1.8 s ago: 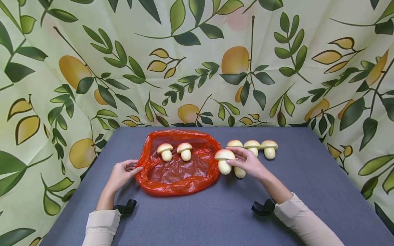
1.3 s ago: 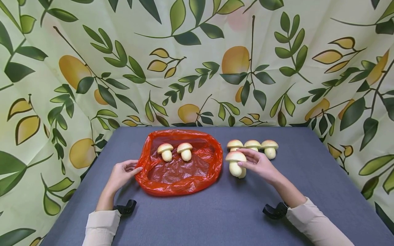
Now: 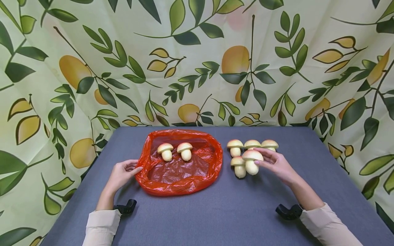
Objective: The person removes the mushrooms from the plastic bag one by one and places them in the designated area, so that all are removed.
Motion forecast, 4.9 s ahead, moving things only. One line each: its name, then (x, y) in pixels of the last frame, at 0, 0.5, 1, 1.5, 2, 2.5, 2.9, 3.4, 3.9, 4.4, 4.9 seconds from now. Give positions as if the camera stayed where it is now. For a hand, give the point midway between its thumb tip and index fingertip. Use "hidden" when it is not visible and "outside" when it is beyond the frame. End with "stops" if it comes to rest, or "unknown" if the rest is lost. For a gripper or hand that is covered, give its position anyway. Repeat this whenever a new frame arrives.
right hand: (257, 156) (262, 158) (263, 160) (263, 160) (262, 160) (261, 161) (261, 160) (263, 160) (268, 155) (263, 152) (253, 155)

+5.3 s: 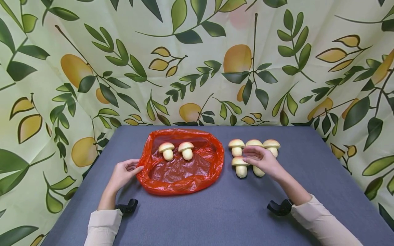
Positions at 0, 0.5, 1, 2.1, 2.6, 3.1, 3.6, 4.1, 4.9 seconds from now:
right hand: (247, 155) (232, 159) (219, 161) (196, 161) (191, 157) stops

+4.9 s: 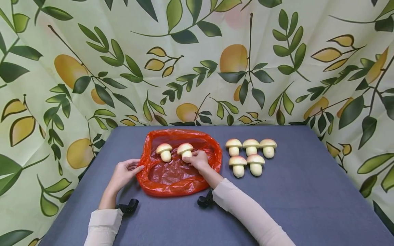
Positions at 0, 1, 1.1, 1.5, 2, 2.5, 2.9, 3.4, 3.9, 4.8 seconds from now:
cream toy mushroom with reddish cap: (185, 152) (187, 153) (188, 153) (190, 153) (193, 151) (200, 149) (205, 148) (212, 146) (221, 146) (236, 147)
right hand: (187, 158) (189, 159) (190, 159) (193, 159) (196, 158) (202, 156) (208, 154) (216, 152) (226, 152) (240, 152)

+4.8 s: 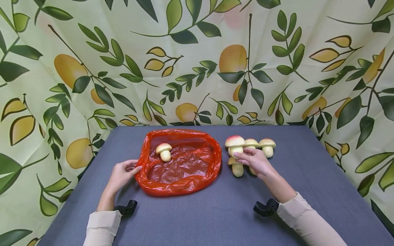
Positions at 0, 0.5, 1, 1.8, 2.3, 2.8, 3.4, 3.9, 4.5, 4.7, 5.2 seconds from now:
cream toy mushroom with reddish cap: (235, 146) (245, 145) (252, 145) (266, 150) (271, 154) (273, 157) (274, 161) (274, 163) stops
right hand: (239, 152) (246, 151) (258, 149) (270, 155) (274, 160) (277, 163) (278, 167) (279, 169) stops

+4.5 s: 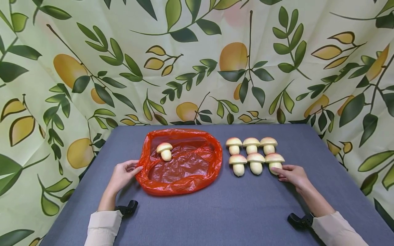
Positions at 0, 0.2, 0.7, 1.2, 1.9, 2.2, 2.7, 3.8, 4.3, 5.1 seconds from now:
right hand: (280, 170) (279, 170) (282, 170) (286, 168) (271, 163) (262, 163) (247, 165) (214, 170) (204, 168) (190, 165)

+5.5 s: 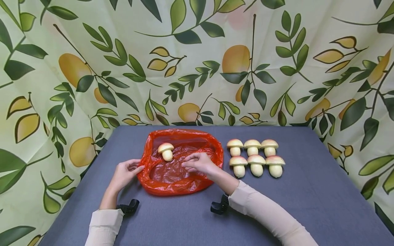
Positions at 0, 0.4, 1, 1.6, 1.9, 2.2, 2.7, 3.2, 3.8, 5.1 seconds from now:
cream toy mushroom with reddish cap: (166, 151) (166, 151) (166, 151) (166, 151) (166, 151) (166, 151) (166, 150) (166, 150) (170, 151) (177, 152)
right hand: (184, 163) (179, 162) (175, 159) (172, 155) (170, 155) (169, 154) (167, 156) (167, 157) (171, 157) (179, 157)

